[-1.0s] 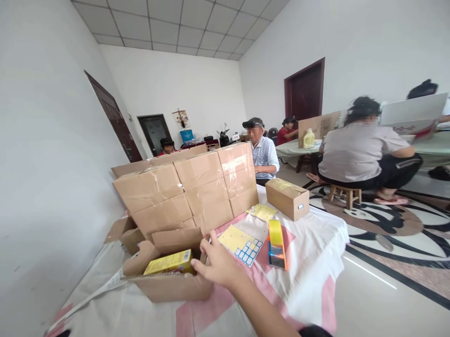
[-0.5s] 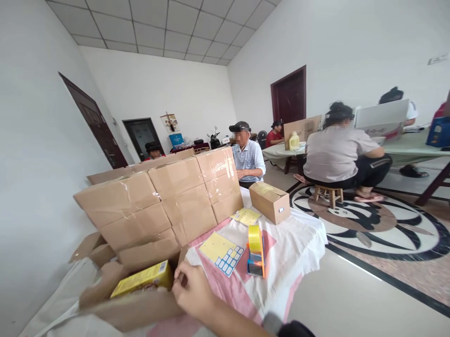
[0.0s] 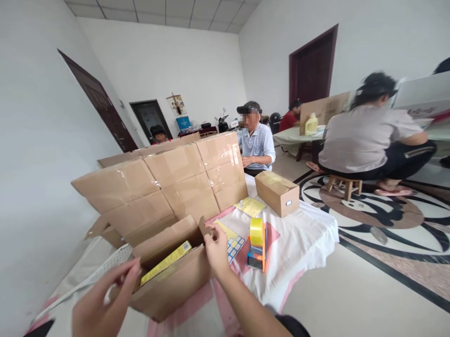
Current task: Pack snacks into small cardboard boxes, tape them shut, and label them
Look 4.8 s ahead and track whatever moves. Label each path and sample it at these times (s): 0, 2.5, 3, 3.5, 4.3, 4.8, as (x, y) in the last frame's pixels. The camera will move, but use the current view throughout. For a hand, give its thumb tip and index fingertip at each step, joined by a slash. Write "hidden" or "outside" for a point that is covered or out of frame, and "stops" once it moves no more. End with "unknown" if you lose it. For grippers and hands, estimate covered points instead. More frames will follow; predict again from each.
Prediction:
long brown cardboard box: (169, 274) (178, 270) (179, 271) (178, 276) (177, 279) (181, 276)
right hand: (207, 236)/(204, 231) (203, 268)/(196, 244) (204, 258)/(196, 232) (205, 257)/(197, 230) (205, 254)/(200, 228) (239, 244)/(236, 233)

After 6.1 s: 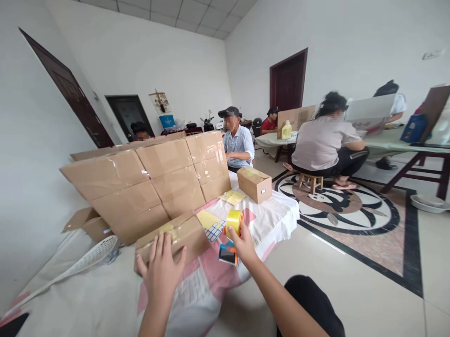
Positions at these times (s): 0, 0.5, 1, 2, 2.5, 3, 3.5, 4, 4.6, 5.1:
orange and blue tape dispenser with yellow tape: (231, 237) (221, 238) (237, 235) (248, 227) (243, 234) (246, 231) (243, 234) stops
left hand: (181, 247)/(170, 232) (222, 253)/(226, 257) (229, 253)/(231, 256) (237, 263)/(236, 272) (239, 261)/(236, 273) (239, 262)/(236, 275) (233, 260)/(230, 276) (233, 261)/(232, 274) stops
right hand: (228, 223)/(227, 223) (226, 231)/(224, 245) (236, 227)/(233, 237) (243, 219)/(243, 228) (249, 215)/(243, 227) (249, 217)/(245, 229) stops

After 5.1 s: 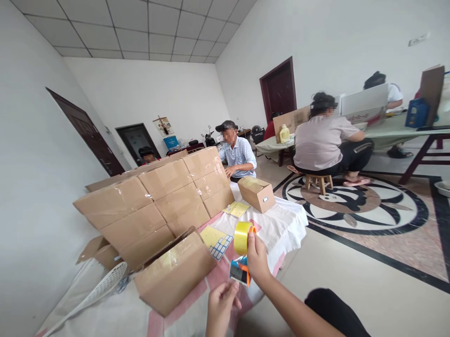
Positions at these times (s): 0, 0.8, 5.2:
left hand: (237, 281)/(239, 293) (238, 281)/(237, 296) (218, 278)/(221, 302)

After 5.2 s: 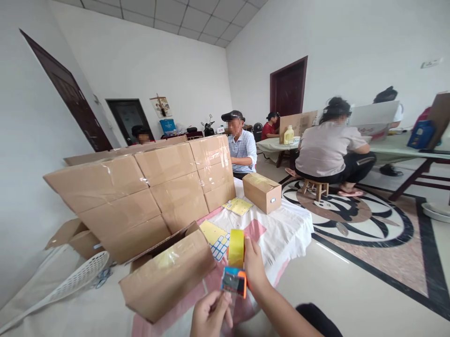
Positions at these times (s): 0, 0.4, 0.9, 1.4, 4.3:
orange and blue tape dispenser with yellow tape: hidden (242, 242) (238, 251) (238, 254) (247, 235)
left hand: (227, 291)/(226, 317) (229, 282)/(228, 313) (230, 287)/(231, 312) (229, 281)/(231, 304) (186, 286)/(186, 271)

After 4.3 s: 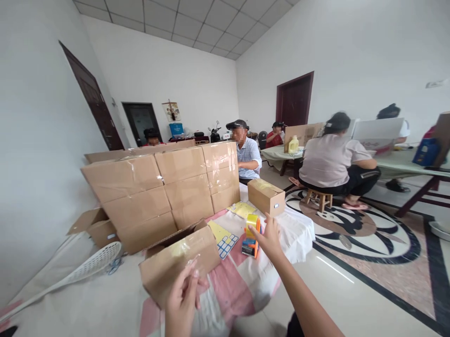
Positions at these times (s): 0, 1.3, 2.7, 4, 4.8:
long brown cardboard box: (180, 262) (180, 251) (183, 250) (191, 259) (304, 204)
left hand: (199, 272)/(196, 262) (190, 261)/(184, 240) (187, 263)/(185, 241) (186, 276)/(187, 251) (210, 267)/(208, 256)
right hand: (249, 227)/(255, 220) (194, 220)/(195, 227) (200, 256)/(194, 242) (210, 279)/(212, 228) (311, 215)/(322, 200)

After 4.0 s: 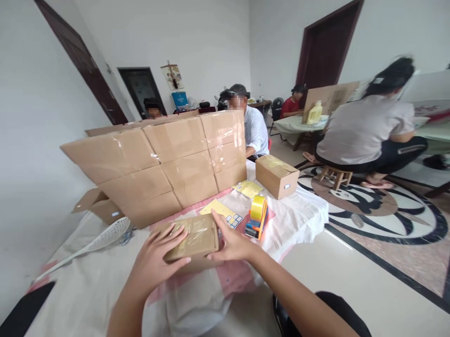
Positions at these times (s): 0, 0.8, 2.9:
long brown cardboard box: (191, 242) (325, 189) (261, 177)
small open cardboard box: (89, 201) hidden (60, 206)
left hand: (187, 256)/(188, 232) (214, 244)/(213, 232) (94, 211)/(91, 214)
right hand: (210, 263)/(213, 211) (333, 202)/(351, 184) (206, 189)/(207, 184)

